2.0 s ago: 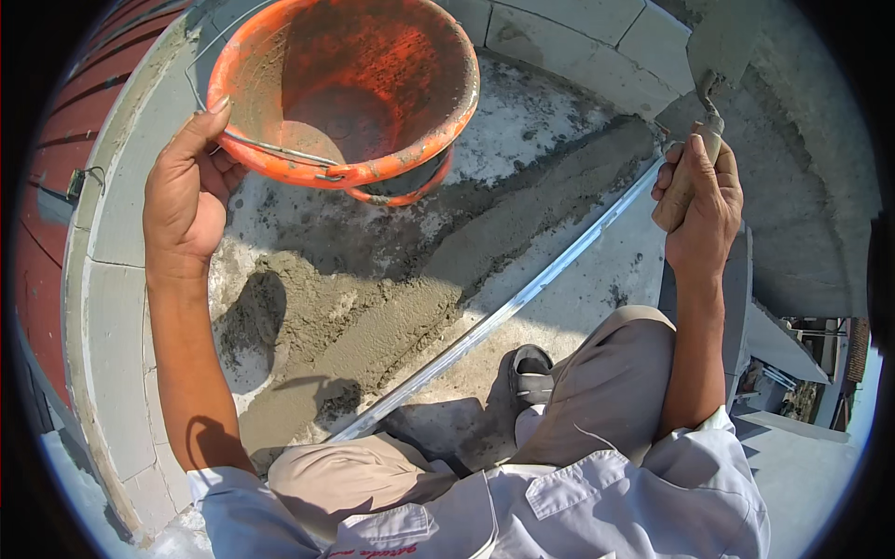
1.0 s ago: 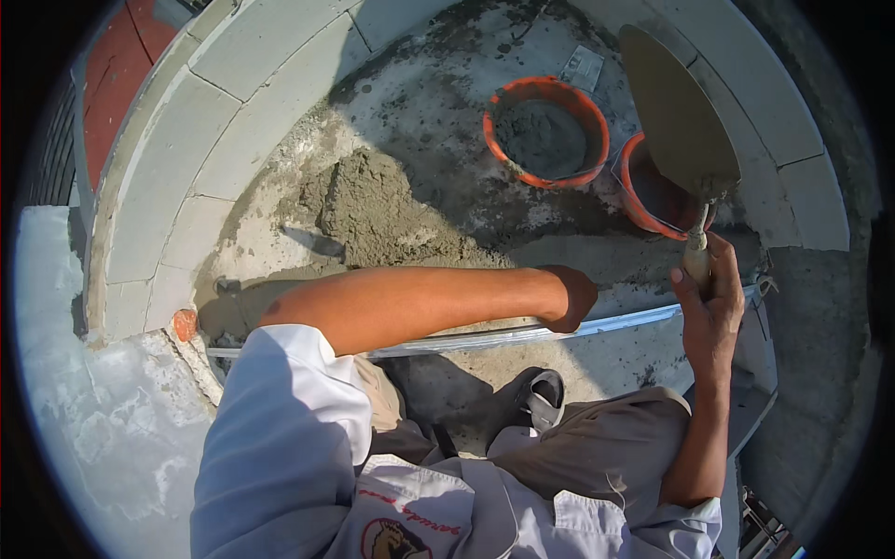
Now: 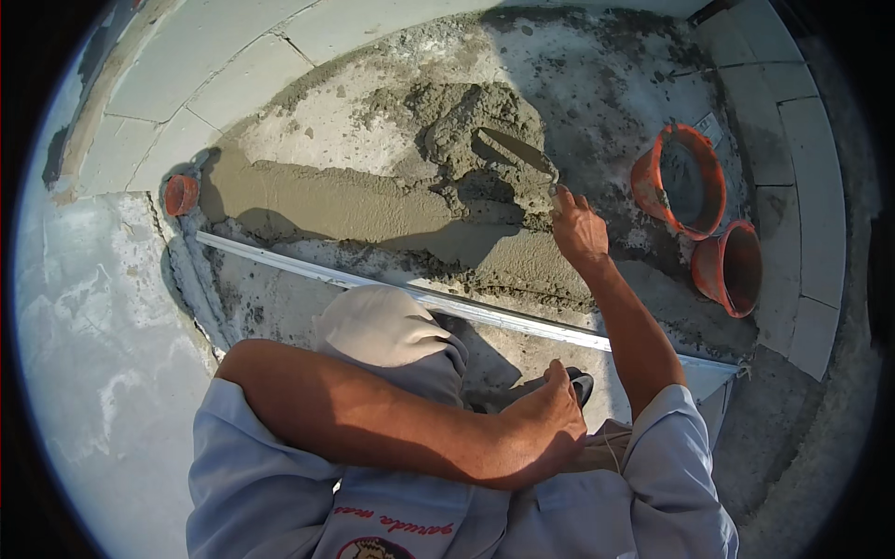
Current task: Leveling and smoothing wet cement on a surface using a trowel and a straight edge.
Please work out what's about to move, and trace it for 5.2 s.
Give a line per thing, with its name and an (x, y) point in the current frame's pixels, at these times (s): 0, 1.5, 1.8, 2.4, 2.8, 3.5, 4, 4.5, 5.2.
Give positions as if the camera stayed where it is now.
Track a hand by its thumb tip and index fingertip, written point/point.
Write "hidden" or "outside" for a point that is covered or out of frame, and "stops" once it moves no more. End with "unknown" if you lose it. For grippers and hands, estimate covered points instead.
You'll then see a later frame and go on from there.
wooden-handled trowel: (531, 159) (492, 236) (558, 269) (423, 209) (472, 259) (595, 211) (648, 403) (641, 400) (630, 396)
long aluminum straight edge: (473, 310) (473, 310) (473, 310) (473, 310) (473, 310) (473, 310) (513, 307) (520, 302) (520, 242)
left hand: (549, 414)/(550, 398) (554, 441)/(557, 416) (560, 450)/(564, 423) (551, 433)/(550, 404) (555, 440)/(559, 409) (547, 431)/(572, 404) (364, 290)/(361, 275) (359, 279)/(360, 259) (372, 239)/(379, 216)
right hand: (559, 214)/(562, 186) (509, 303)/(519, 280) (558, 325)/(570, 314) (450, 272)/(452, 246) (461, 308)/(469, 310) (597, 281)/(608, 268) (616, 414)/(629, 415) (636, 360)/(648, 341) (666, 313)/(675, 302)

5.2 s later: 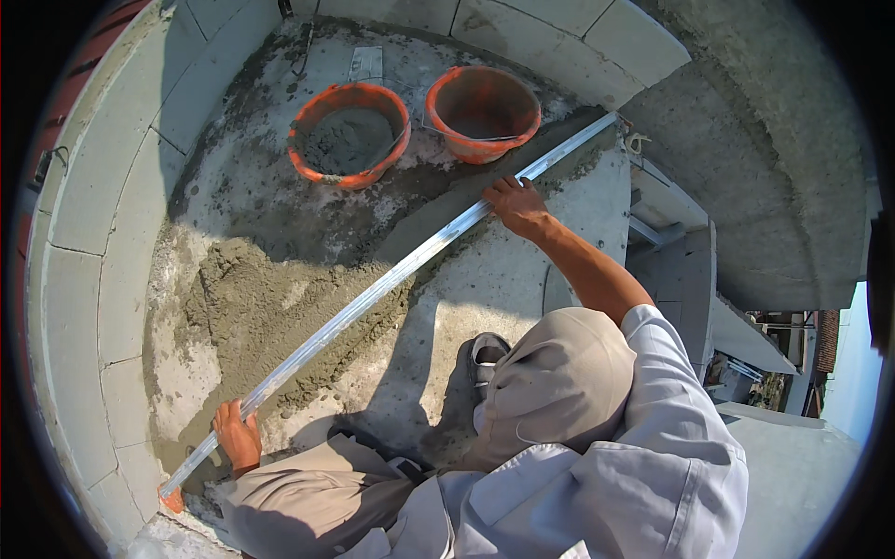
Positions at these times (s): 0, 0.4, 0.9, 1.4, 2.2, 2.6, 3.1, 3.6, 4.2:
long aluminum straight edge: (385, 284) (328, 305) (325, 304) (318, 312) (312, 316) (314, 315) (325, 318) (356, 286) (374, 271)
left hand: (253, 417)/(239, 401) (253, 377)/(243, 366) (252, 383)/(242, 366) (246, 389)/(236, 375) (239, 398)/(232, 385) (242, 397)/(233, 385) (250, 400)/(241, 387) (234, 412)/(224, 396) (236, 406)/(226, 390)
right hand: (495, 212)/(490, 196) (514, 193)/(503, 175) (501, 192)/(491, 174) (504, 193)/(495, 174) (494, 195)/(484, 177) (492, 198)/(481, 179) (499, 199)/(488, 181) (469, 210)/(462, 192) (475, 208)/(469, 190)

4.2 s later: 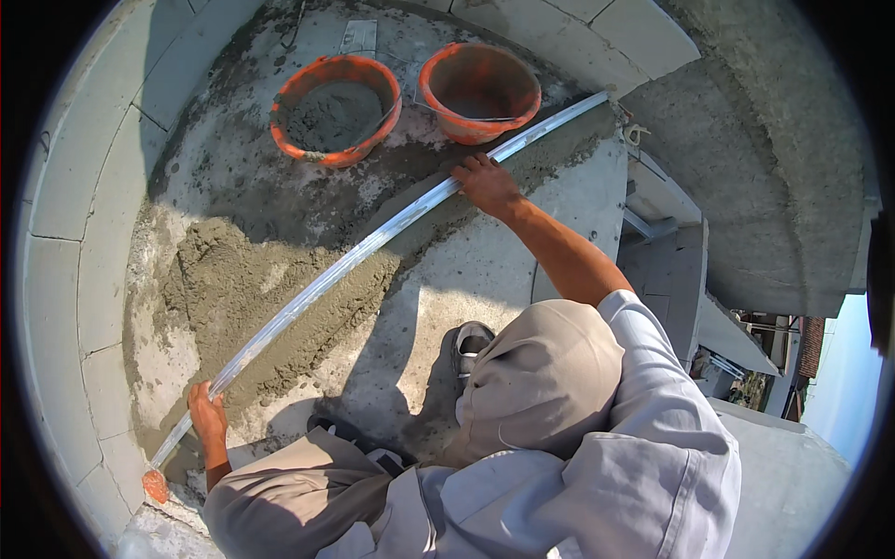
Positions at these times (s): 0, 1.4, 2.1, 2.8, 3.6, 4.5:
long aluminum straight edge: (355, 256) (332, 276) (298, 311) (311, 321) (313, 304) (335, 250)
left hand: (217, 398)/(207, 382) (232, 389)/(221, 373) (239, 379)/(229, 364) (251, 393)/(240, 379) (239, 385)/(230, 371) (217, 366)/(209, 350)

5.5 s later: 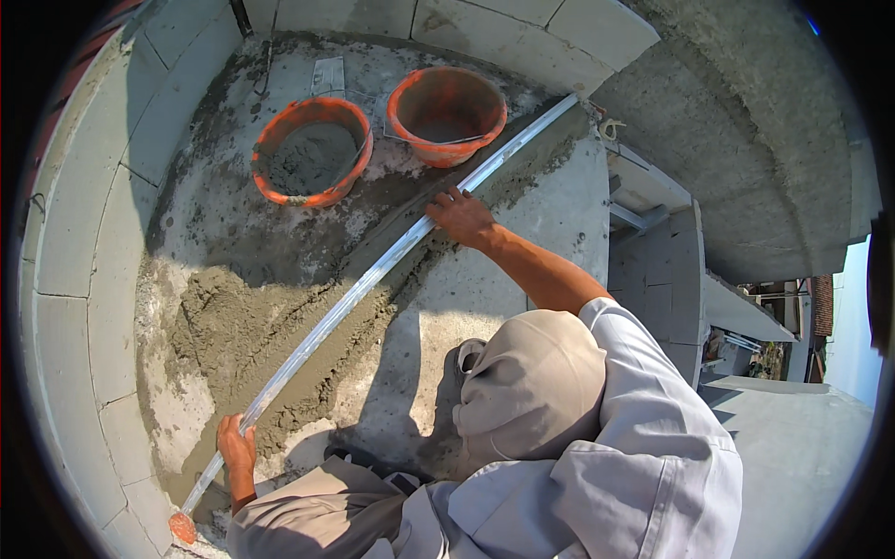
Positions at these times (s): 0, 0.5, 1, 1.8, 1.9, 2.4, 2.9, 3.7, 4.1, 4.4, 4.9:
long aluminum straight edge: (355, 293) (357, 294) (357, 298) (389, 313) (372, 304) (322, 338) (311, 342) stops
left hand: (249, 431)/(239, 418) (250, 430)/(240, 417) (253, 432)/(243, 419) (273, 461)/(262, 446) (262, 446)/(252, 430) (263, 413)/(252, 404) (259, 417)/(249, 408) (253, 417)/(243, 408) stops
right hand: (442, 224)/(430, 209) (445, 225)/(432, 211) (446, 228)/(436, 214) (467, 247)/(457, 235) (460, 233)/(450, 222) (469, 217)/(453, 202) (462, 211)/(448, 197) stops

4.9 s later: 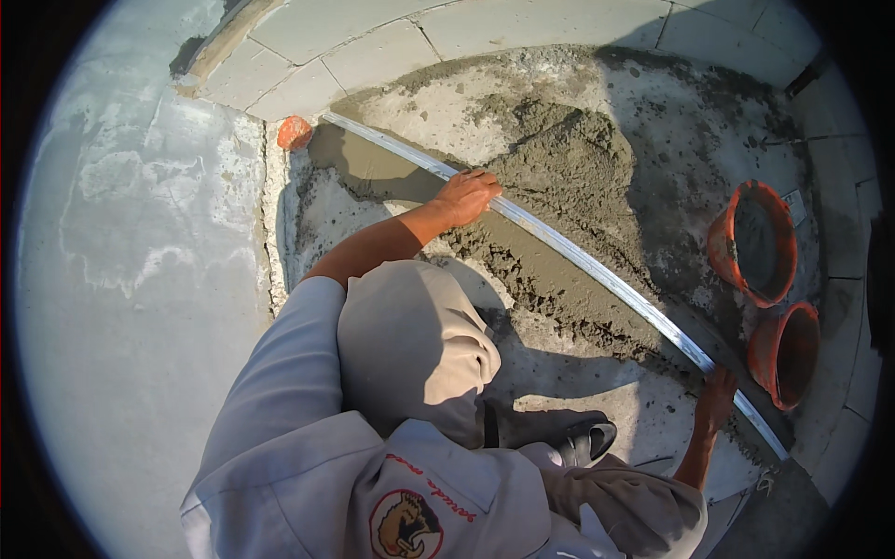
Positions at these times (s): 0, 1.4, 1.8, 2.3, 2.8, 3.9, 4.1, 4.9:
empty orange bucket: (785, 355) (785, 355) (785, 355) (785, 355) (785, 355) (805, 375) (772, 477) (723, 503)
long aluminum straight edge: (580, 259) (646, 307) (641, 303) (644, 299) (622, 335) (687, 356) (687, 356) (645, 318)
left hand: (485, 207)/(495, 195) (472, 204)/(487, 191) (476, 202)/(490, 189) (476, 198)/(489, 184) (457, 226)/(472, 212) (480, 167)/(497, 150) (498, 170)/(513, 155) (460, 214)/(480, 196)
right hand: (708, 380)/(720, 365) (706, 376)/(715, 362) (710, 376)/(718, 362) (711, 373)/(720, 359) (688, 404)/(697, 391) (787, 423)/(782, 416) (740, 507)/(738, 502) (701, 387)/(723, 371)

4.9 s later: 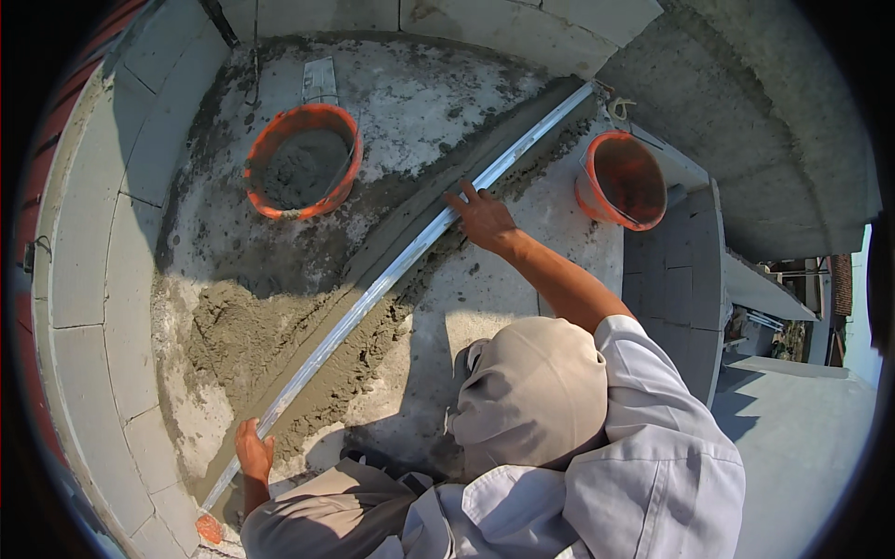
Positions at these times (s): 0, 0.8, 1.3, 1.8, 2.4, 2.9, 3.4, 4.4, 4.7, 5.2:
long aluminum straight edge: (375, 291) (345, 302) (331, 294) (330, 313) (365, 302) (371, 301) (368, 305) (314, 348) (313, 344) (304, 337)
left hand: (270, 439)/(256, 421) (254, 430)/(243, 416) (243, 428)/(232, 415) (251, 431)/(239, 418) (270, 440)/(259, 427) (275, 436)/(264, 422) (278, 438)/(266, 425) (266, 427)/(256, 417) (265, 423)/(254, 412) (253, 415)/(243, 403)
right hand: (465, 222)/(451, 193) (444, 216)/(436, 195) (421, 209)/(414, 190) (453, 196)/(444, 176) (457, 216)/(449, 195) (467, 213)/(460, 192) (468, 213)/(460, 192) (460, 198)/(446, 182) (462, 196)/(448, 179) (462, 191)/(449, 173)

